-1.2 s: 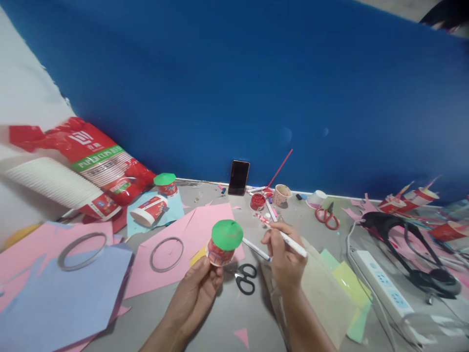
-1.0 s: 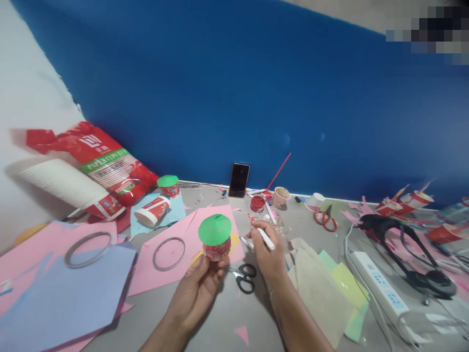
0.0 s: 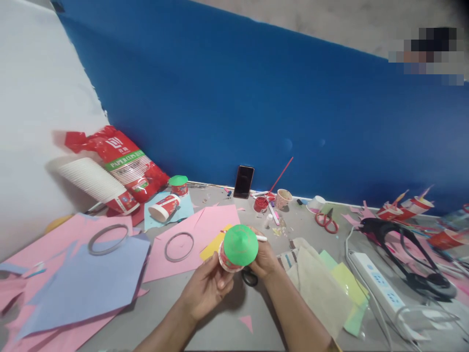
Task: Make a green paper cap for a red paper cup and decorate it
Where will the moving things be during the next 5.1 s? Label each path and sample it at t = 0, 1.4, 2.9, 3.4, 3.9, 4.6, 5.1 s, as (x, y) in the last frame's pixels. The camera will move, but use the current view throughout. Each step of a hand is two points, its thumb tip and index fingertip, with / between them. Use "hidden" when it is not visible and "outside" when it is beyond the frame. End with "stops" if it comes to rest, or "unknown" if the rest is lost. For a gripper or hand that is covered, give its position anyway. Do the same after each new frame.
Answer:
red paper cup with green paper cap: (238, 247) (238, 246) (228, 234) (227, 233) (228, 235) (229, 237) (230, 239)
white marker with red paint stains: (261, 238) (260, 236) (266, 250) (267, 247) (271, 248) stops
left hand: (221, 252)/(225, 262) (226, 255)/(225, 258) (217, 246)/(218, 246) stops
right hand: (242, 238)/(244, 237) (243, 233)/(241, 233) (257, 246)/(256, 249) (258, 245)/(257, 248) (261, 246)/(260, 248) (262, 244)/(261, 245) (268, 246)/(266, 249)

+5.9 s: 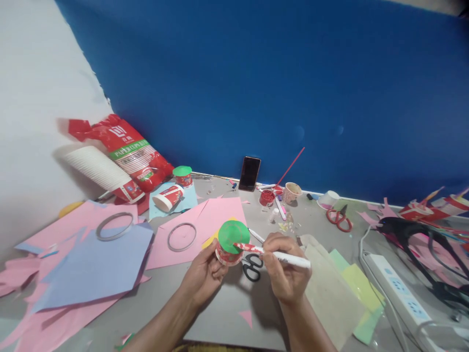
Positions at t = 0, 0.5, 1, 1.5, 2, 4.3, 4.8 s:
red paper cup with green paper cap: (232, 242) (232, 242) (232, 242) (231, 242) (231, 244) hidden (225, 261)
right hand: (267, 251)/(265, 256) (269, 250)/(267, 254) (270, 248)/(268, 252) (274, 248)/(271, 254) (274, 247)/(271, 256) (272, 250)/(271, 259) (276, 248)/(275, 258)

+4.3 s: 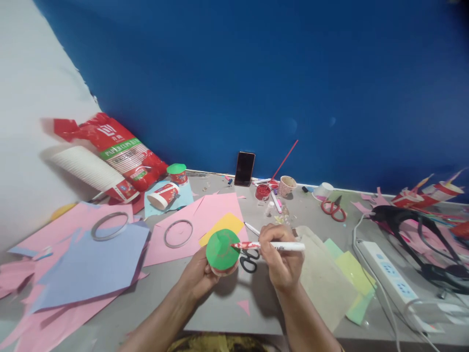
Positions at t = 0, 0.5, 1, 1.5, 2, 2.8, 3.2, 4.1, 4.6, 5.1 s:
red paper cup with green paper cap: hidden (221, 255) (221, 256) (214, 260) (210, 262) (218, 223) (210, 232) (216, 239) (214, 240) (213, 245)
white marker with red paint stains: (270, 245) (273, 245) (280, 238) (246, 232) (240, 235) (252, 229) (265, 220) (267, 238) stops
right hand: (264, 241)/(263, 250) (268, 239)/(267, 248) (273, 232)/(271, 241) (237, 232)/(235, 230) (226, 238)/(230, 238) (237, 226)/(244, 226) (268, 214)/(257, 215) (263, 237)/(260, 238) (265, 235)/(262, 239) (268, 233)/(263, 240)

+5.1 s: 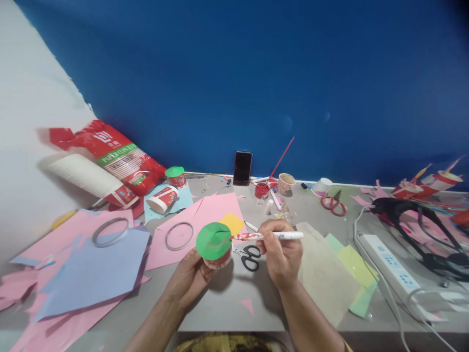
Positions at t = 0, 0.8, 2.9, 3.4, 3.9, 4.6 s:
white marker with red paint stains: (269, 236) (266, 239) (267, 238) (268, 240) (266, 238) (267, 224)
right hand: (266, 230)/(262, 238) (264, 233)/(260, 243) (265, 232)/(261, 241) (262, 234)/(260, 244) (263, 229)/(260, 239) (266, 217)/(264, 226)

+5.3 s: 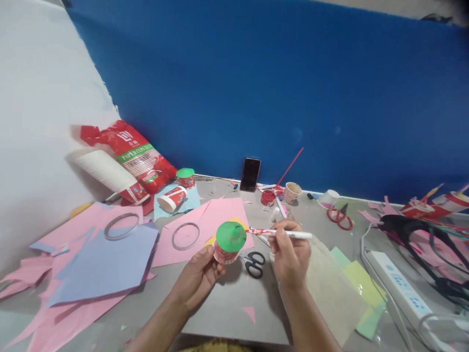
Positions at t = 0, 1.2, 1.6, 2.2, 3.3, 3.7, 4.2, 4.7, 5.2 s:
white marker with red paint stains: (279, 233) (277, 242) (292, 219) (280, 204) (287, 191) (290, 185) (265, 208) (262, 210) (261, 210)
right hand: (278, 227)/(275, 232) (273, 237)/(269, 243) (289, 214)/(285, 217) (278, 186)/(279, 192) unknown

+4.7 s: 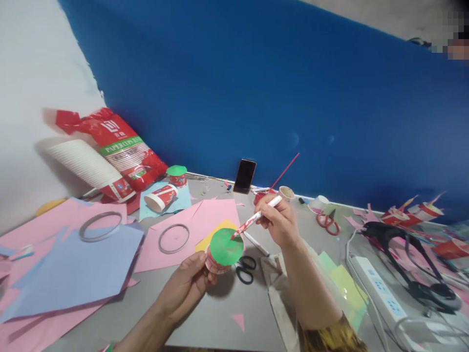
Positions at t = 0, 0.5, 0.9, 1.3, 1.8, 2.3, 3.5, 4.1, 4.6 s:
right hand: (260, 205)/(258, 213) (260, 206)/(259, 214) (261, 206)/(260, 214) (263, 211)/(261, 217) (264, 215)/(260, 219) (265, 215)/(262, 219) (264, 210)/(263, 217) (263, 212)/(261, 218) (264, 214)/(263, 220)

